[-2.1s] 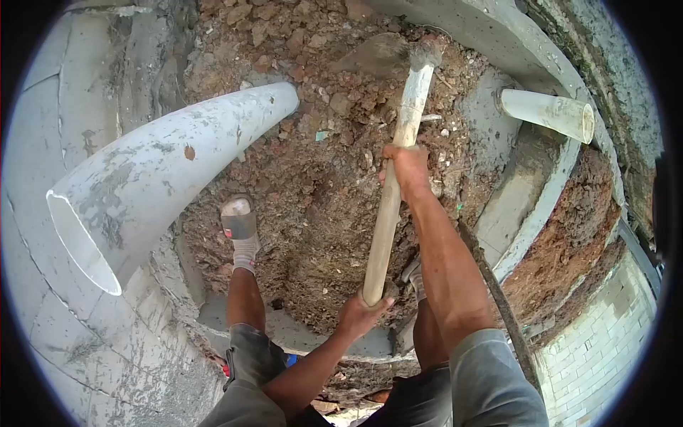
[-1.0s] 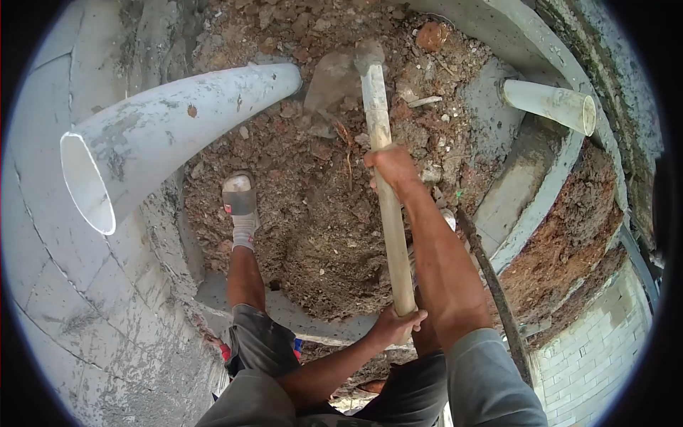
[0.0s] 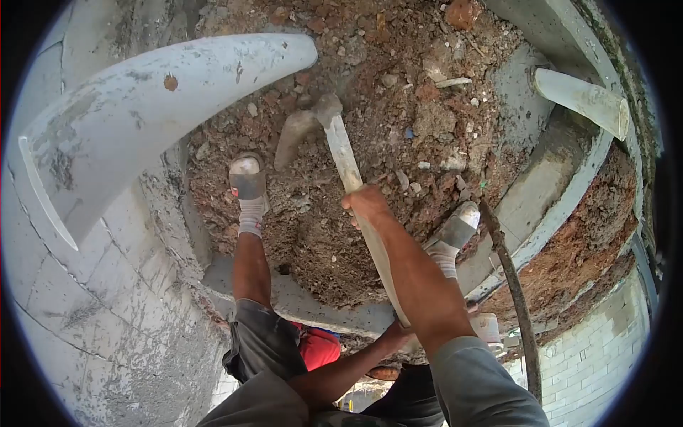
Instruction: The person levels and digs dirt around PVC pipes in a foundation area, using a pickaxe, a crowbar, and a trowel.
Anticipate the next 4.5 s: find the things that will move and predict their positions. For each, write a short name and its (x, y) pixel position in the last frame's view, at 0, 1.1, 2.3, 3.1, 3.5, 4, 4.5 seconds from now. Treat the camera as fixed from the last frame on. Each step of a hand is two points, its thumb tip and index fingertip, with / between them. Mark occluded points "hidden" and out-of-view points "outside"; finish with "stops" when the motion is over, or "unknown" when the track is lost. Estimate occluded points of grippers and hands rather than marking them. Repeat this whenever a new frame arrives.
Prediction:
hoe with wooden handle: (353, 184) (438, 125) (423, 106) (425, 117) (433, 253) (394, 150) (451, 269)
left hand: (421, 332)/(417, 319) (461, 289)/(453, 294) (405, 282)/(395, 279) (423, 272)/(408, 264) (401, 385)/(397, 369) (393, 302)/(382, 295) (398, 394)/(398, 378)
right hand: (345, 205)/(352, 204) (423, 136)/(424, 138) (405, 117)/(403, 122) (416, 123)/(414, 124) (405, 292)/(407, 286) (378, 150)/(377, 153) (417, 309)/(423, 299)

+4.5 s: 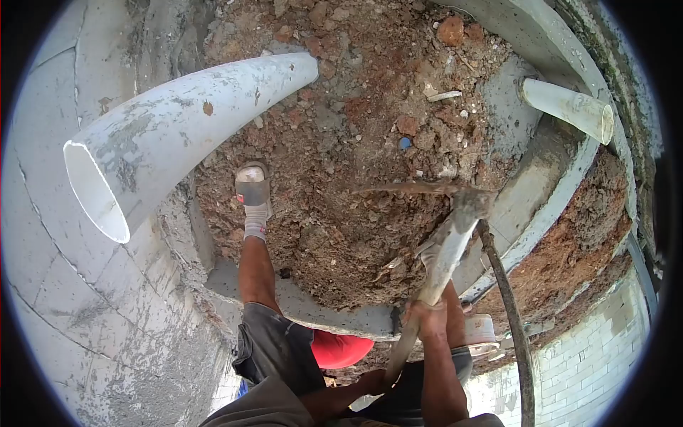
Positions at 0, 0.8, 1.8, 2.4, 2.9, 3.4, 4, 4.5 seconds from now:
hoe with wooden handle: (443, 269) (370, 250) (336, 228) (407, 190) (372, 258) (473, 263) (325, 251) (403, 280)
left hand: (396, 389)/(396, 374) (387, 383)/(392, 369) (386, 355)/(382, 352) (384, 333)/(378, 320) (406, 366)/(403, 356) (440, 380)/(434, 360) (370, 332)/(369, 324) (454, 372)/(451, 362)
right hand: (411, 304)/(416, 295) (355, 278)/(356, 280) (328, 254)/(332, 255) (384, 214)/(383, 212) (365, 284)/(366, 285) (459, 266)/(459, 265) (320, 255)/(325, 251) (391, 319)/(395, 313)

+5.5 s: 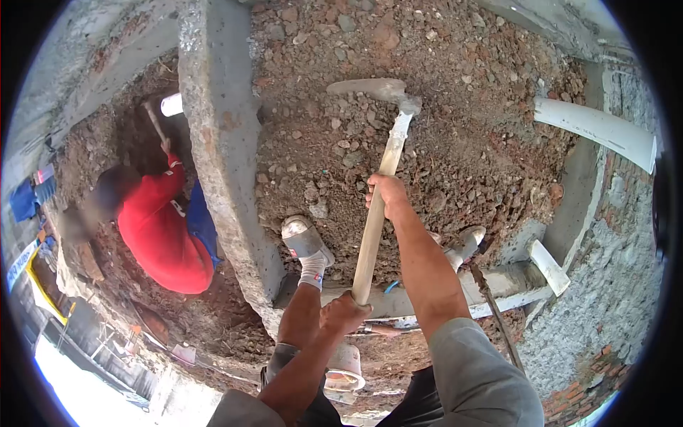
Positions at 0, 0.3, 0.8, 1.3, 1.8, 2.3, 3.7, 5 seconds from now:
hoe with wooden handle: (387, 171) (402, 215) (501, 203) (429, 190) (460, 224) (340, 167) (412, 246) (356, 227)
left hand: (371, 308)/(353, 299) (386, 340)/(370, 335) (418, 321)/(405, 306) (405, 324)/(388, 318) (404, 353)/(391, 341) (341, 295)/(324, 292) (399, 375)/(389, 371) (370, 369)/(363, 374)
right hand: (370, 179)/(370, 181) (387, 228)/(387, 231) (479, 216)/(475, 215) (412, 202)/(411, 205) (430, 258)/(431, 257) (328, 175)/(328, 176) (393, 274)/(395, 276) (335, 257)/(338, 256)

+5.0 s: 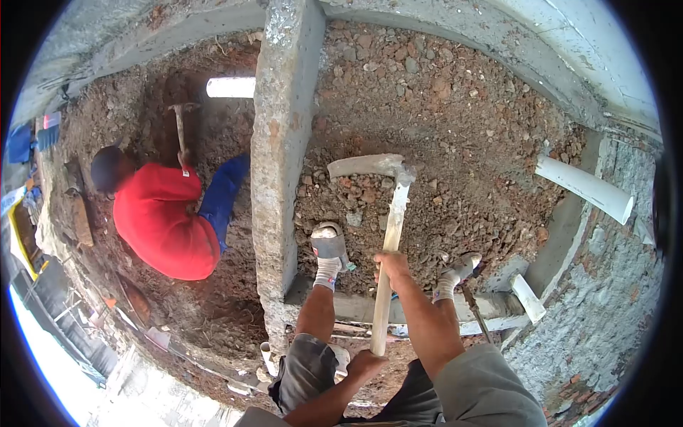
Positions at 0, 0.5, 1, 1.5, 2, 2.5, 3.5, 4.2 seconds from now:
hoe with wooden handle: (392, 237) (399, 326) (493, 281) (521, 329) (520, 336) (506, 371) (457, 395) (454, 394)
long metal crowbar: (477, 313) (477, 313) (477, 313) (477, 313) (477, 313) (477, 313) (477, 313) (458, 366)
left hand: (384, 361)/(376, 367) (392, 409)/(378, 405) (466, 372)/(454, 365) (436, 365)/(421, 361) (543, 395)/(531, 394) (579, 371)/(572, 370) (607, 364)/(607, 360) (639, 264)/(636, 255)
right hand: (374, 259)/(375, 259) (389, 356)/(392, 353) (508, 302)/(506, 304) (541, 352)/(538, 349) (540, 363)/(537, 357) (527, 396)/(521, 390) outside/(454, 425) (473, 417)/(465, 420)

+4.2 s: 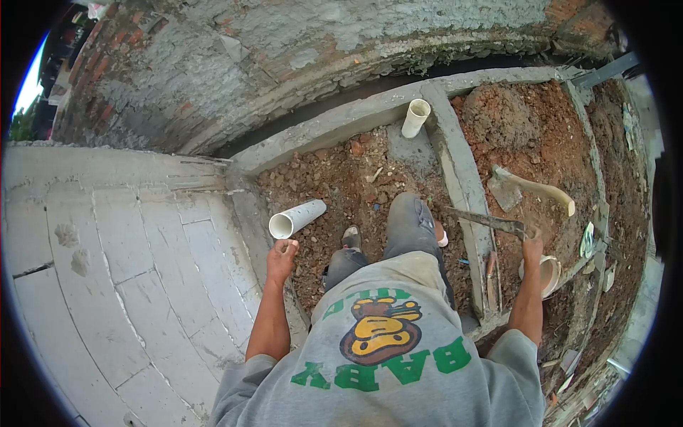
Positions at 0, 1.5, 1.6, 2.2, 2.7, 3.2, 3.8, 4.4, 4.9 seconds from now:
long metal crowbar: (491, 222) (473, 215) (474, 196) (550, 280) (474, 288) (470, 264) (463, 268) (465, 282) (463, 283)
left hand: (294, 242)/(294, 244) (260, 249)/(260, 251) (258, 255)/(258, 256) (266, 225)/(266, 227) (278, 232)/(277, 233) (266, 230)/(266, 234) (260, 229)/(261, 230) (277, 235)/(277, 238) (280, 234)/(279, 238)
right hand: (522, 234)/(533, 226) (482, 207)/(483, 207) (481, 181)/(481, 187) (600, 288)/(592, 299) (500, 300)/(492, 303) (501, 264)/(492, 269) (485, 266)/(477, 266) (484, 286)/(477, 287) (486, 295)/(478, 293)

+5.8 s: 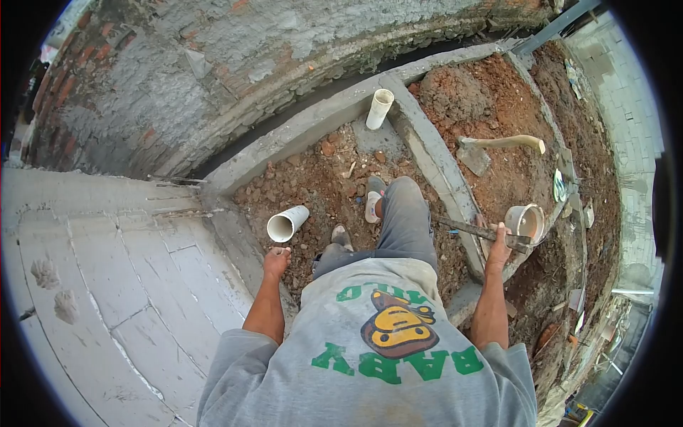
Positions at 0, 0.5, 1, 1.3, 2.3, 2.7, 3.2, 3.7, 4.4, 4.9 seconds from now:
long metal crowbar: (478, 232) (469, 232) (473, 237) (466, 238) (463, 245) (446, 246) (448, 243) (468, 236) (506, 264) (408, 286)
left hand: (288, 248)/(288, 253) (291, 247)/(290, 252) (297, 247)/(296, 251) (300, 253)/(297, 257) (288, 248)/(285, 249) (248, 302)/(248, 303) (217, 233)/(216, 235) (238, 235)/(235, 236) (368, 212)/(381, 184) (376, 266)/(379, 259)
right hand: (502, 224)/(494, 229) (493, 227)/(489, 229) (491, 232)/(486, 231) (490, 237)/(485, 242) (487, 244)/(482, 244) (455, 247)/(458, 241) (457, 248)/(456, 247) (474, 230)/(470, 236) (568, 324)/(548, 322) (468, 353)/(460, 350)

